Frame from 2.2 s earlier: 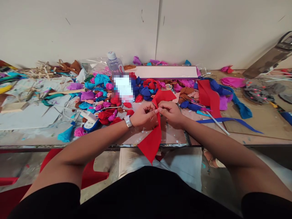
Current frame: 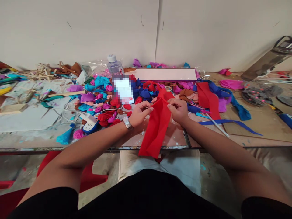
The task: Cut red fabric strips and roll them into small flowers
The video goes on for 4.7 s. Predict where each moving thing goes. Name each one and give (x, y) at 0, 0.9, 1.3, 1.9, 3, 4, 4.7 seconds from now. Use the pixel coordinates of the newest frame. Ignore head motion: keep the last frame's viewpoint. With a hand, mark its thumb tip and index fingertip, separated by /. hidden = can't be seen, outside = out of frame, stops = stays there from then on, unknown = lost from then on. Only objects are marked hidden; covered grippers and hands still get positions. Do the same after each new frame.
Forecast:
wide red fabric strip: (159, 119) (160, 108) (58, 113) (137, 61) (156, 96) stops
small pink-handled scissors: hidden hidden (189, 110) (165, 128) hidden (169, 128) (201, 109)
left hand: (155, 109)/(149, 110) (154, 111)/(157, 98) (159, 117)/(157, 107) (156, 115)/(156, 98) (149, 101)/(147, 92) (152, 110)/(151, 98) (152, 116)/(157, 108)
right hand: (166, 105)/(172, 110) (171, 95)/(165, 95) (168, 60)/(173, 67) (158, 62)/(155, 72) unknown

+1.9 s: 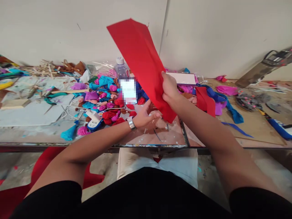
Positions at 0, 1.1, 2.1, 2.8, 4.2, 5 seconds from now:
wide red fabric strip: (144, 64) (160, 97) stops
small pink-handled scissors: (166, 128) hidden (169, 129) (199, 111) (169, 141) (168, 141)
left hand: (160, 114)/(160, 99) (153, 102)/(151, 93) (155, 110)/(154, 99) (154, 116)/(159, 108) (154, 115)/(160, 103) (154, 115)/(160, 104)

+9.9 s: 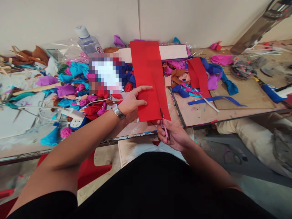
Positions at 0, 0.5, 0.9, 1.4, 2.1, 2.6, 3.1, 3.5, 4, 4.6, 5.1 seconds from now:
wide red fabric strip: (149, 81) (149, 81) (150, 82) (150, 82) (150, 83) (150, 83) (150, 84) (151, 84) (151, 84) (151, 85) (153, 87)
small pink-handled scissors: (164, 125) (164, 125) (164, 124) (165, 122) (165, 122) (165, 122) (166, 121) (166, 120) (166, 121) (166, 120) (167, 118)
left hand: (147, 104)/(153, 89) (147, 104)/(152, 89) (148, 106)/(154, 90) (148, 105)/(153, 90) (148, 106)/(153, 89) (148, 106)/(154, 89) (149, 106)/(154, 90) (150, 107)/(156, 90) (150, 107)/(155, 90) (150, 108)/(156, 91) (152, 109)/(158, 93)
right hand: (164, 119)/(159, 124) (163, 119)/(159, 124) (164, 118)/(159, 124) (165, 116)/(157, 123) (165, 116)/(159, 124) (164, 117)/(160, 124) (166, 116)/(163, 131) (166, 116)/(165, 128) (166, 116)/(165, 129) (166, 115)/(165, 127) (167, 113)/(164, 124)

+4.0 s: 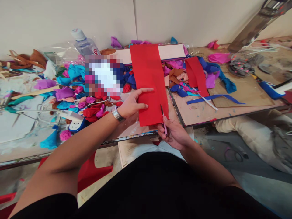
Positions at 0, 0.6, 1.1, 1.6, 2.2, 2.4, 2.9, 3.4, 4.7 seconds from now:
wide red fabric strip: (149, 85) (149, 85) (151, 87) (152, 88) (152, 88) (152, 88) (152, 90) (153, 90) (153, 96)
small pink-handled scissors: (164, 120) (164, 120) (165, 117) (164, 117) (164, 117) (164, 116) (164, 114) (165, 114) (165, 112)
left hand: (148, 108)/(153, 91) (148, 108)/(153, 91) (151, 110)/(156, 93) (151, 110)/(156, 93) (151, 110)/(156, 93) (151, 111)/(157, 94) (152, 113)/(158, 95) (152, 113)/(158, 94) (153, 108)/(155, 92)
right hand: (164, 116)/(163, 129) (164, 115)/(164, 127) (165, 113)/(163, 124) (164, 113)/(162, 123) (164, 114)/(163, 124) (164, 113)/(163, 123) (164, 111)/(162, 120) (164, 111)/(162, 119) (164, 112)/(157, 117)

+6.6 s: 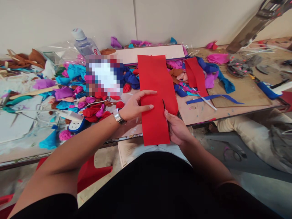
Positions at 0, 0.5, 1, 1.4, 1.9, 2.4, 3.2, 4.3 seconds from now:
wide red fabric strip: (155, 99) (153, 102) (153, 104) (153, 104) (154, 108) (154, 108) (151, 108) (151, 107)
right hand: (165, 109)/(160, 116) (165, 111)/(164, 121) (165, 109)/(160, 118) (164, 111)/(159, 116) (166, 109)/(165, 120) (164, 110)/(163, 120) (165, 110)/(159, 117) (163, 111)/(160, 118)

